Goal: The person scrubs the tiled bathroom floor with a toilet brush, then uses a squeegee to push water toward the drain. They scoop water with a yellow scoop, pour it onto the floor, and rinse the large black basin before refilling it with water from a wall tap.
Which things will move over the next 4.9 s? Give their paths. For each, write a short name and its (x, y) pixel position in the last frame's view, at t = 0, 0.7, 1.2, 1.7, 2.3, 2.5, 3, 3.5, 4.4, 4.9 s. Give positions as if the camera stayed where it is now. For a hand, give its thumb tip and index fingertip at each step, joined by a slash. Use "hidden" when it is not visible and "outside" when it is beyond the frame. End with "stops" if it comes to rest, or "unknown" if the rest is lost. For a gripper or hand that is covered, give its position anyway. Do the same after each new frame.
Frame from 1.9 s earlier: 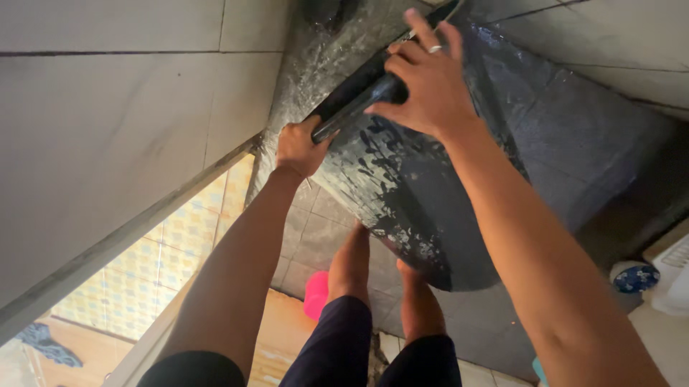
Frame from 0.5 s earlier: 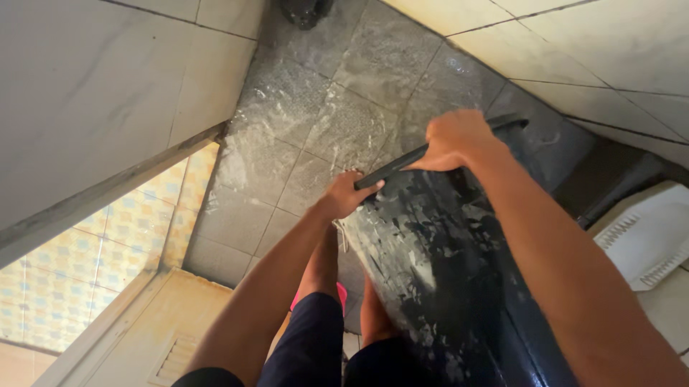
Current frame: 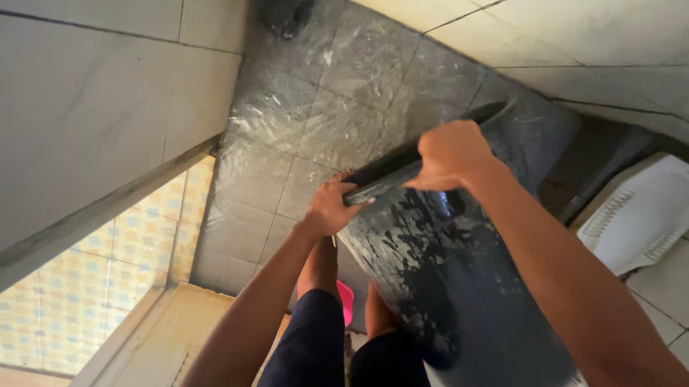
large black basin: (458, 253) (580, 257) (647, 321) (646, 270) (658, 247) (671, 262) stops
left hand: (368, 203)/(353, 196) (473, 344)/(481, 331) (509, 378)/(511, 375) (500, 311)/(508, 306) (515, 300)/(519, 290) (543, 331)/(538, 298) (659, 312)/(617, 290) outside unknown
right hand: (405, 189)/(437, 161) (551, 353)/(553, 324) outside (547, 349)/(556, 337) (543, 329)/(557, 310) (538, 342)/(560, 316) outside/(676, 346) outside unknown

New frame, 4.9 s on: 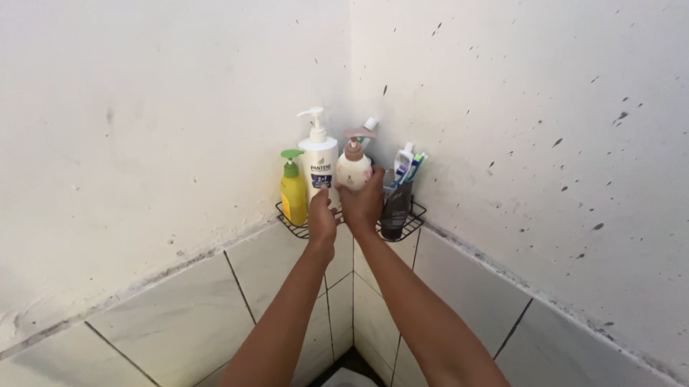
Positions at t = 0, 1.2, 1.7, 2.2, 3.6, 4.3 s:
white bottle with pink pump: (354, 172) (233, 285) (213, 361) (216, 386) (229, 348) (400, 217)
left hand: (324, 189)/(329, 190) (217, 293)/(240, 284) (209, 361)/(221, 353) outside (230, 350)/(240, 347) (383, 212)/(397, 222)
right hand: (337, 185)/(367, 168) (224, 307)/(218, 264) (188, 335)/(190, 340) (194, 350)/(199, 361) (201, 339)/(215, 318) (397, 195)/(413, 194)

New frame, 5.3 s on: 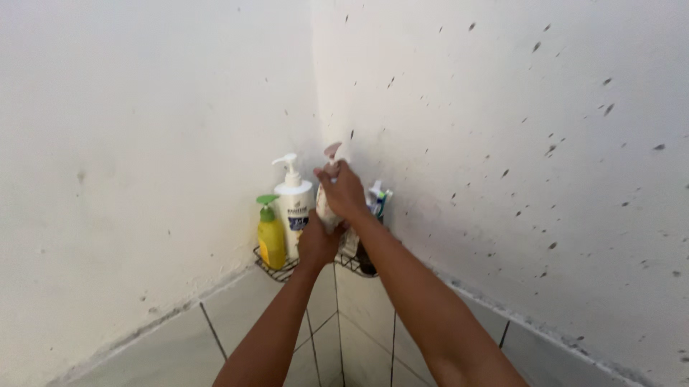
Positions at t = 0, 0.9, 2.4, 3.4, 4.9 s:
white bottle with pink pump: (328, 200) (371, 48) hidden hidden hidden
yellow water scoop: (217, 233) (217, 233) (227, 230) (215, 310) (241, 301)
left hand: (346, 225)/(320, 217) (348, 103)/(336, 89) (209, 324)/(196, 316) (241, 318)/(247, 322) (266, 311)/(272, 320)
right hand: (316, 169)/(330, 169) (346, 67)/(379, 28) (262, 247)/(268, 232) (229, 241)/(230, 219) (262, 261)/(259, 264)

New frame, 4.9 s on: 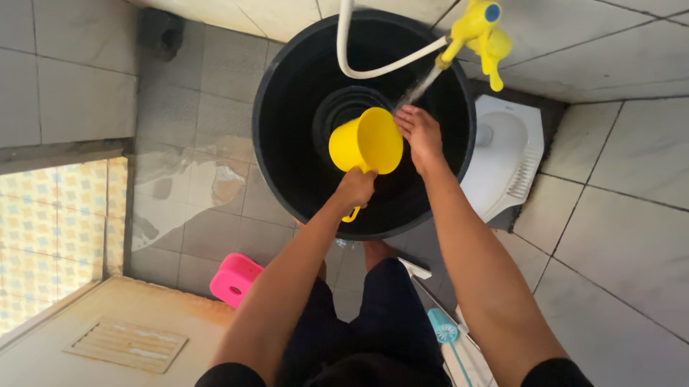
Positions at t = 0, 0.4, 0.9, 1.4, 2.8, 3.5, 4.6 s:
yellow water scoop: (366, 143) (366, 124) (329, 145) (217, 221) (225, 308) stops
left hand: (374, 170)/(370, 183) (374, 148)/(374, 164) (353, 192)/(326, 181) (235, 275)/(244, 262) (217, 313)/(203, 325) (319, 142)/(314, 128) (328, 172)/(321, 155)
right hand: (415, 110)/(405, 105) (402, 116)/(401, 110) (351, 144)/(333, 142) (217, 228)/(224, 203) (222, 289)/(212, 274) (339, 139)/(338, 126) (417, 130)/(418, 123)

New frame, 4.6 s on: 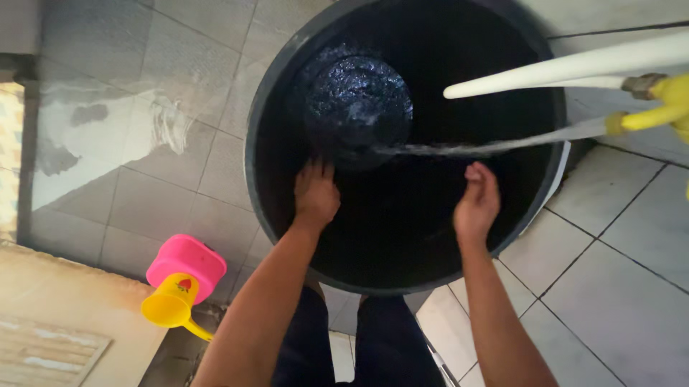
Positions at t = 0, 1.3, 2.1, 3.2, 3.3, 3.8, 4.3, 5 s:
left hand: (335, 187)/(327, 162) (331, 214)/(319, 206) (381, 219)/(351, 192) (378, 260)/(355, 217) (379, 258)/(355, 215) (364, 254)/(336, 207) (328, 258)/(298, 215) (324, 258)/(296, 216)
right hand: (471, 175)/(471, 162) (439, 203)/(435, 192) (438, 210)/(446, 185) (462, 276)/(477, 238) (462, 282)/(480, 242) (467, 281)/(488, 243) (492, 261)/(498, 234) (478, 253)/(481, 220)

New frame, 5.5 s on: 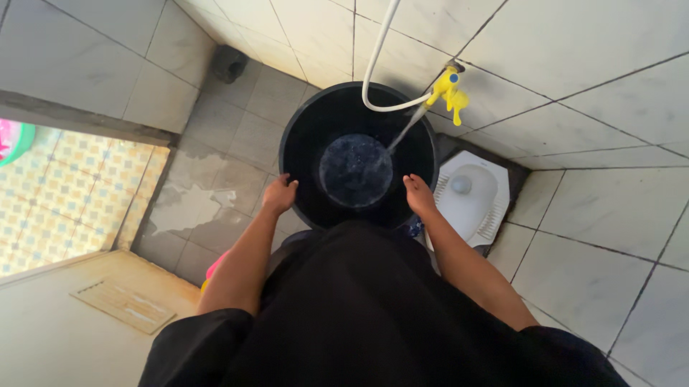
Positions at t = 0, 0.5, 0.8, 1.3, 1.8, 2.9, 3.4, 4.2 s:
large black basin: (358, 158) (358, 158) (358, 158) (358, 158) (358, 158) (357, 152) (349, 156) (360, 177)
left hand: (296, 181)/(286, 173) (282, 222)/(273, 216) (285, 186)/(278, 178) (324, 142)/(317, 131) (302, 148)/(294, 136) (301, 180)/(269, 169) (279, 181)/(264, 168) (305, 175)/(302, 168)
right hand: (404, 175)/(410, 174) (387, 149)/(391, 146) (397, 162)/(402, 162) (441, 120)/(454, 116) (430, 112)/(448, 102) (401, 178)/(403, 168) (405, 200)/(431, 180) (347, 182)/(345, 176)

